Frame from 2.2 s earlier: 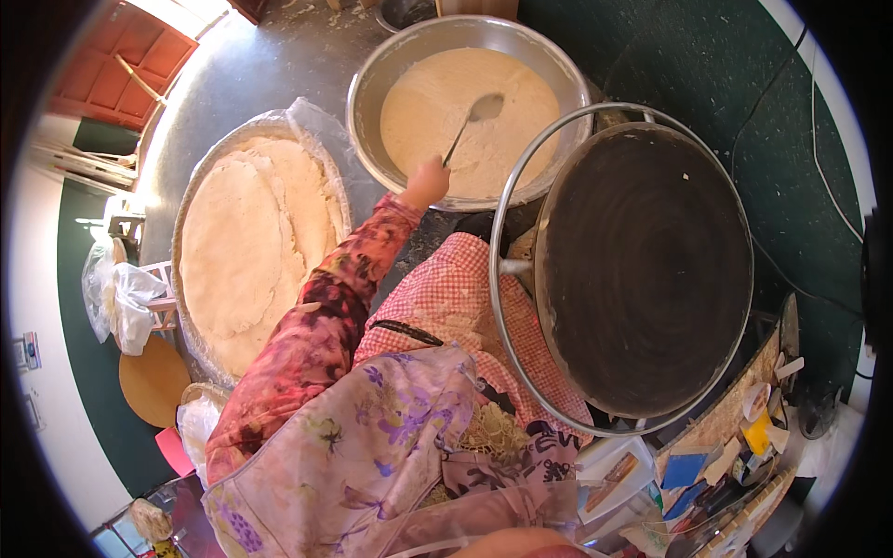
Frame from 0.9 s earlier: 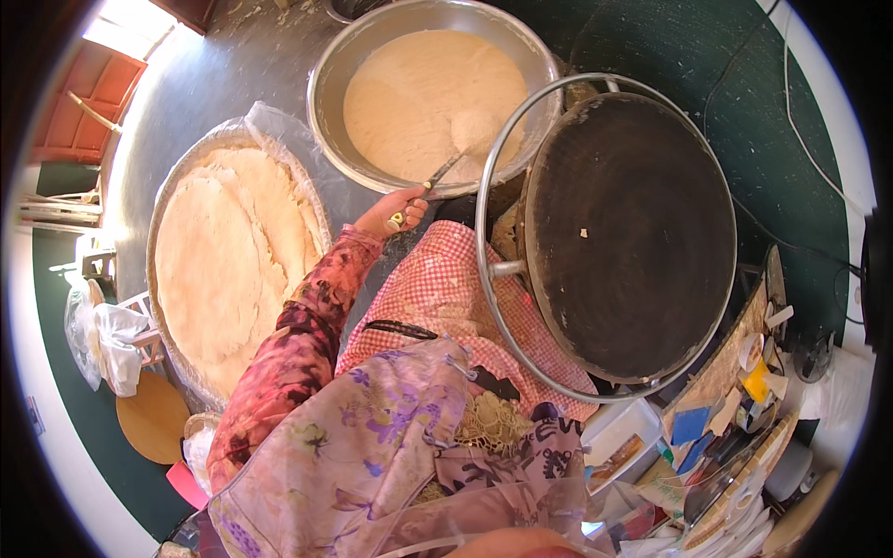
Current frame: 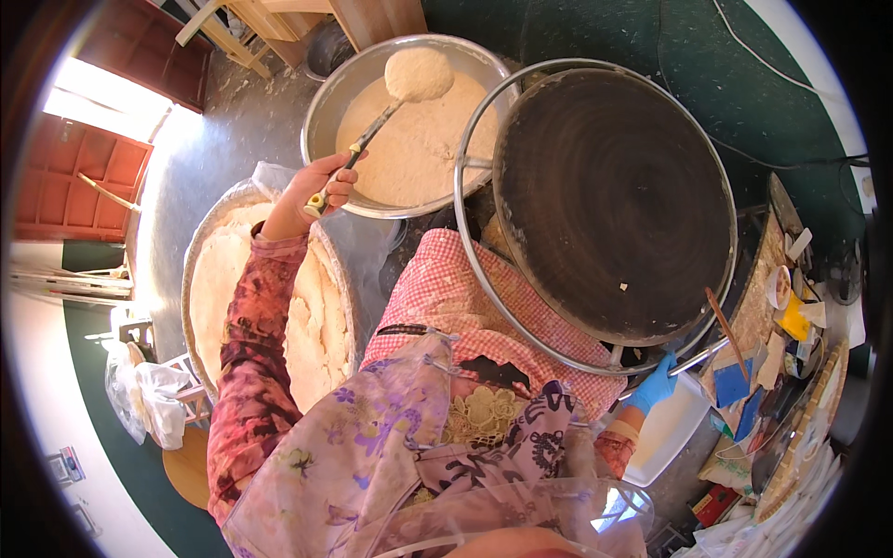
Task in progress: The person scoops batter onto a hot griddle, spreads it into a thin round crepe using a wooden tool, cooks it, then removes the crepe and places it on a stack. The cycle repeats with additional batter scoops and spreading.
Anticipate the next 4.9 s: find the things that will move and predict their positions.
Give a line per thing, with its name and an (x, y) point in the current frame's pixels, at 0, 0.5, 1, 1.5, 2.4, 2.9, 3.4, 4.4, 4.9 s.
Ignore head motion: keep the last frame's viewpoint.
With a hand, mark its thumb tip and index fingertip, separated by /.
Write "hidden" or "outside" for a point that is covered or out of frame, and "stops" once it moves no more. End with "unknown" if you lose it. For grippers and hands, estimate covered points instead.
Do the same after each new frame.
metal ladle: (382, 120) (527, 142) (531, 95) (414, 150) (391, 194) stops
T-shaped wooden spreader: (717, 345) (729, 328) (696, 169) (580, 120) (557, 151) (556, 174) (557, 185) (563, 222) (569, 226)
left hand: (348, 154)/(366, 154) (489, 209)/(487, 181) (487, 176)/(493, 158) (383, 205)/(406, 198) (491, 259)/(492, 261) (487, 248)/(487, 255) (482, 222)/(480, 233) (477, 230)/(477, 244) (488, 245)/(482, 260)
right hand: (670, 356)/(671, 351) (684, 344)/(685, 339) (669, 214)/(682, 202) (590, 158)/(593, 132) (585, 204)/(587, 168) (587, 244)/(590, 206) (590, 250)/(591, 210) (597, 284)/(598, 243) (604, 294)/(609, 251)

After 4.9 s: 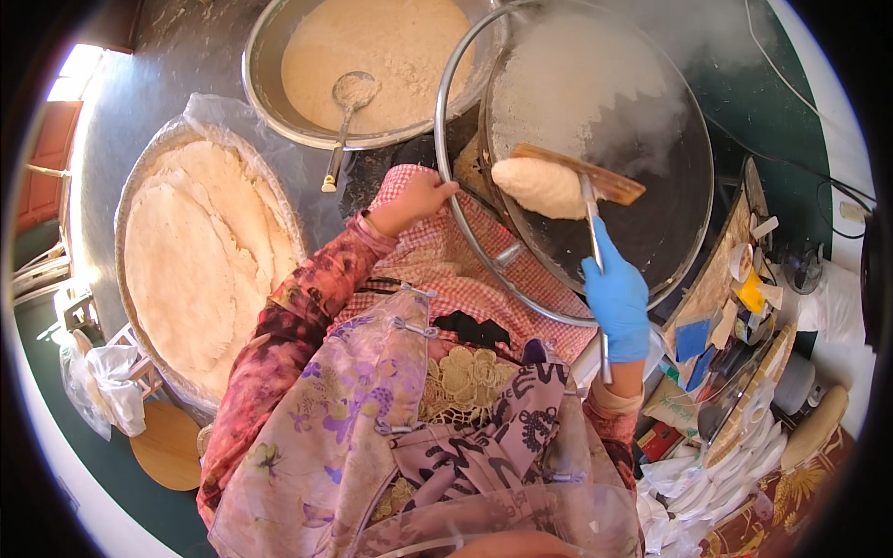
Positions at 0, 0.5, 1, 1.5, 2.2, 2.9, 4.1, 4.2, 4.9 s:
T-shaped wooden spreader: (587, 193) (597, 188) (587, 151) (571, 134) (596, 206) (566, 163) (561, 139) (559, 145) (581, 157)
left hand: (456, 183)/(447, 198) (417, 229)/(403, 189) (459, 237)/(453, 228) (448, 162)/(442, 179) (455, 179)/(448, 193) (461, 194)/(457, 205) (445, 142)/(445, 157) (443, 139)/(444, 154) (451, 152)/(447, 167)
right hand: (591, 253)/(598, 209) (596, 236)/(602, 193) (589, 216)/(595, 169) (579, 207)/(584, 163) (600, 262)/(607, 217) (576, 234)/(581, 192) (577, 215)/(582, 170) (571, 217)/(575, 171) (597, 226)/(599, 179)

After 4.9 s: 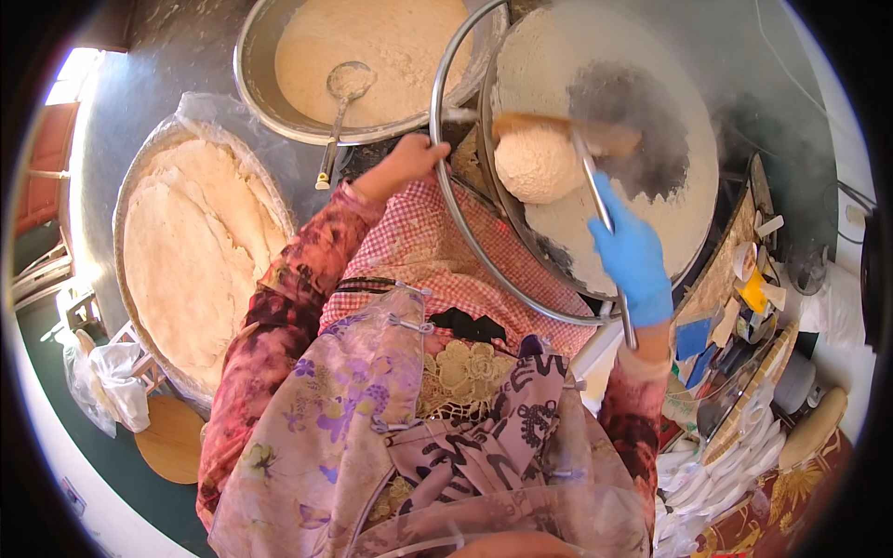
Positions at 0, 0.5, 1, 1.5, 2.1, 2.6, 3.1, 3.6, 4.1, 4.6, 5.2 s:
T-shaped wooden spreader: (582, 153) (587, 85) (616, 89) (633, 144) (638, 147) (622, 126) (613, 145) (621, 164) (603, 137) (596, 186) (622, 209)
left hand: (447, 145)/(444, 161) (456, 217)/(461, 228) (425, 112)/(429, 125) (425, 162)/(436, 176) (443, 207)/(445, 218) (434, 80)/(426, 97) (450, 215)/(452, 231) (426, 146)/(428, 164) (457, 225)/(458, 235) (462, 231)/(465, 236) (461, 221)/(464, 227)
right hand: (598, 225)/(600, 177) (642, 140)/(630, 110) (637, 149)/(636, 117) (644, 200)/(646, 169) (640, 196)/(647, 162) (631, 184)/(635, 153) (628, 205)/(630, 173) (642, 219)/(644, 187) (644, 188)/(638, 160) (584, 258)/(599, 226) (636, 264)/(636, 248)

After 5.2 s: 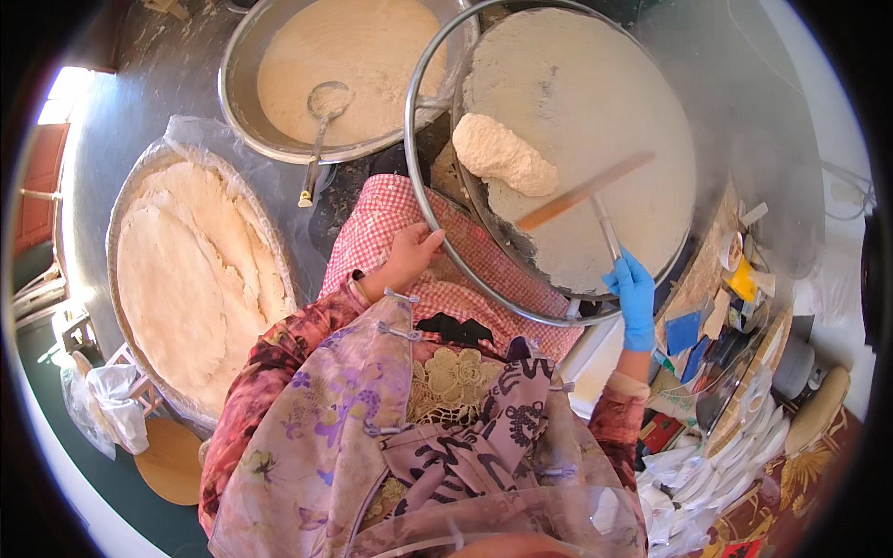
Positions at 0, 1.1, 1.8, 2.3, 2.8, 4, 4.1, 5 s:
T-shaped wooden spreader: (600, 209) (558, 167) (540, 178) (452, 156) (470, 139) (558, 30) (536, 20) (403, 85)
wide blue scraper: (681, 332) (681, 332) (689, 336) (683, 322) (607, 267) (621, 95) (611, 90) (573, 115)
left hand: (441, 231)/(445, 237) (539, 262)/(535, 260) (523, 246)/(520, 243) (458, 242)/(464, 232) (430, 188)/(461, 212) (545, 58)/(553, 78) (521, 53)/(536, 72) (388, 156)/(415, 159)
right hand: (617, 262)/(617, 247) (559, 231)/(569, 210) (664, 343)/(674, 344) (673, 333)/(674, 326) (617, 263)/(605, 246) (630, 115)/(637, 109) (622, 113)/(627, 104) (598, 133)/(586, 114)

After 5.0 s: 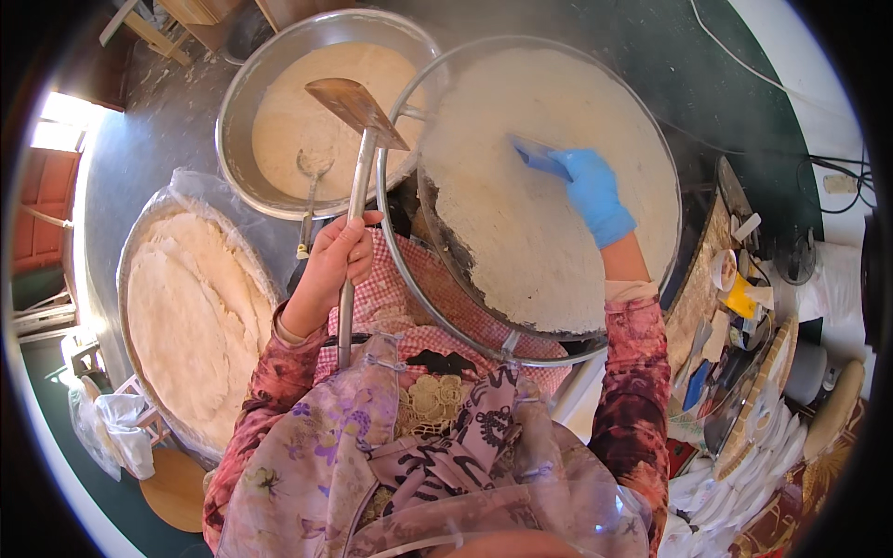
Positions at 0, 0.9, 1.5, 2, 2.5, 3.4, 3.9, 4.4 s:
T-shaped wooden spreader: (366, 151) (409, 165) (418, 175) (418, 184) (418, 162) (429, 171) (466, 219) (471, 226)
wide blue scraper: (540, 158) (592, 223) (576, 226) (660, 262) (641, 184) (661, 265) (580, 362) (574, 379)
left hand: (356, 219)/(381, 219) (382, 228)/(406, 227) (388, 235)/(411, 234) (381, 239)/(403, 236) (384, 230)/(404, 228) (386, 231)/(407, 227) (409, 256)/(434, 253) (444, 248)/(460, 227)
right hand: (569, 171)/(554, 154) (610, 236)/(604, 216) (579, 234)/(577, 221) (656, 275)/(656, 257) (639, 195)/(635, 183) (664, 286)/(660, 269) (567, 361)/(569, 342) (580, 349)/(577, 329)

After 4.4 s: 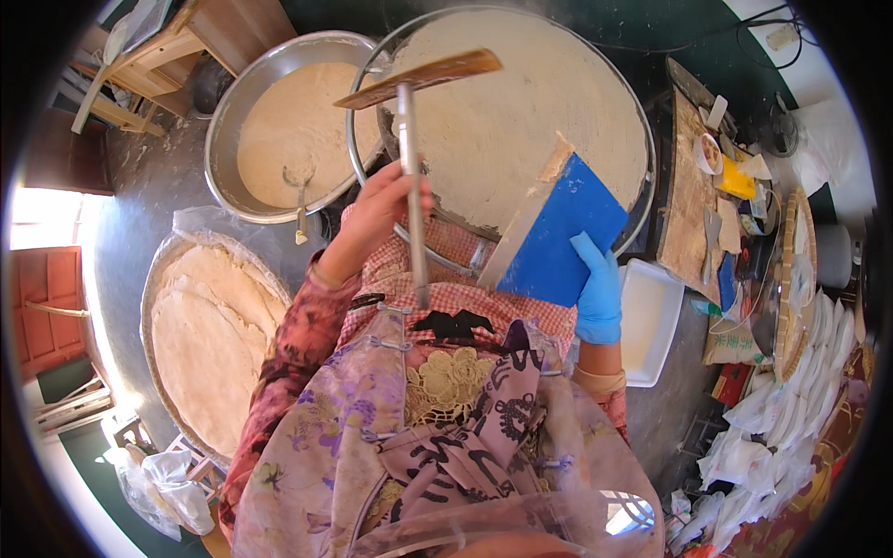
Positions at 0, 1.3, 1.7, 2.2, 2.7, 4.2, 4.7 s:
T-shaped wooden spreader: (407, 119) (626, 325) stops
wide blue scraper: (558, 232) (621, 333) (609, 260) (482, 216) (592, 257) (539, 255) (520, 226)
left hand: (412, 176)/(425, 161) (361, 173)/(367, 179) (443, 256)/(448, 262) (385, 267)/(377, 242) stops
right hand: (575, 238)/(568, 225) (629, 336)/(619, 334) (614, 273)/(615, 254) (491, 228)/(478, 205) (593, 273)/(592, 247) (550, 278)/(547, 246) (531, 255)/(531, 235)

